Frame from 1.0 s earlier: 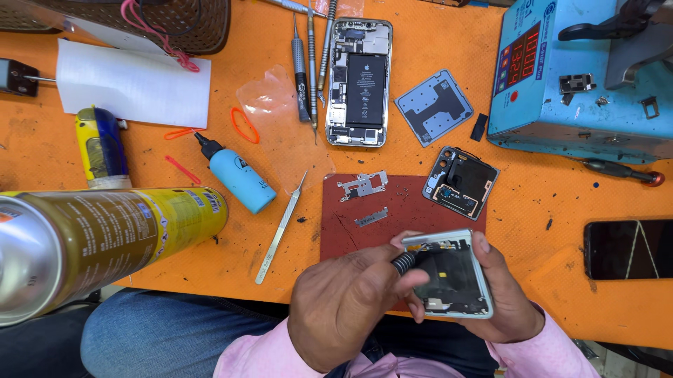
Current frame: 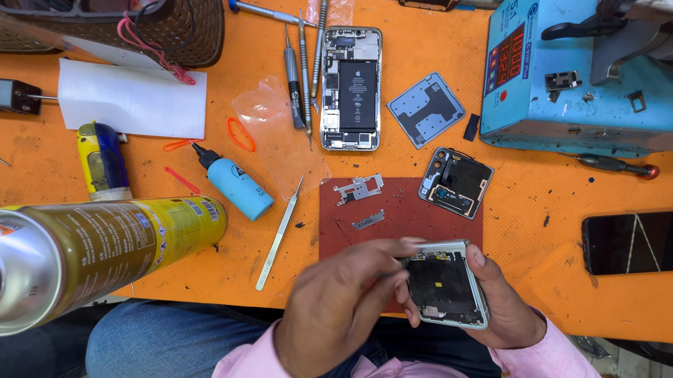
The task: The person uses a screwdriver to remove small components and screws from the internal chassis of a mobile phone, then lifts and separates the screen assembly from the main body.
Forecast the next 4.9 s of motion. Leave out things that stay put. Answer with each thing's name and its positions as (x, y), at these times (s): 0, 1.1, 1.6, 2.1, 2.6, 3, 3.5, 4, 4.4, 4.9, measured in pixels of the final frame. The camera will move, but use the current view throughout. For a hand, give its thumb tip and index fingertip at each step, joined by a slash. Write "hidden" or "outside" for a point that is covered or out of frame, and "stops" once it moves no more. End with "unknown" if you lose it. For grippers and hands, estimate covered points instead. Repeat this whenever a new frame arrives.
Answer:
black precision screwdriver with ribbed grip: (400, 264) (388, 241) (374, 225) (355, 204) (357, 201) (349, 196) (395, 246) (394, 247) (398, 248) (401, 249)
left hand: (406, 277)/(394, 254) (420, 268)/(388, 213) (397, 240)/(359, 190) (382, 206)/(370, 189) (392, 203)/(372, 195) (380, 200)/(364, 184) (428, 257)/(355, 195) (426, 263)/(380, 216) (427, 267)/(388, 221) (426, 265)/(387, 225)
right hand: (478, 241)/(407, 254) (481, 240)/(411, 238) (485, 237)/(408, 236) (490, 235)/(406, 239) (493, 235)/(407, 237) (493, 234)/(405, 237) (486, 238)/(410, 237) (480, 235)/(416, 235) stops

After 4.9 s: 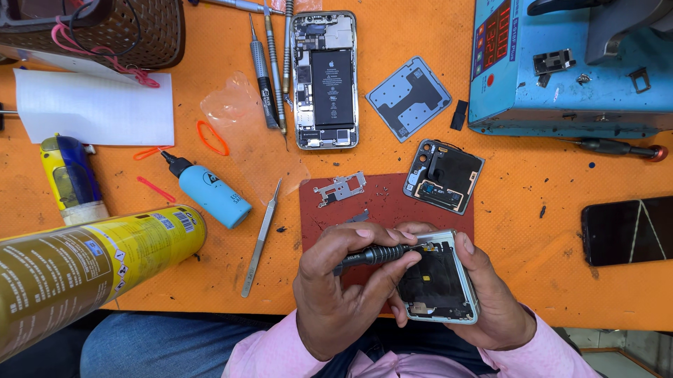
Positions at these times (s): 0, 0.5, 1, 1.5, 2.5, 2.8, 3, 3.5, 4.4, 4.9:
black precision screwdriver with ribbed grip: (376, 255) (400, 268) (400, 271) (391, 270) (377, 262) (380, 253) (378, 254) (351, 227) (317, 203) (277, 231)
left hand: (407, 268)/(358, 232) (402, 291)/(396, 275) (404, 291)/(402, 267) (417, 282)/(381, 262) (415, 281)/(365, 248) (403, 275)/(369, 244) (410, 264)/(363, 235) (376, 239)/(327, 189) (361, 205)/(329, 177) (306, 259)/(293, 241)

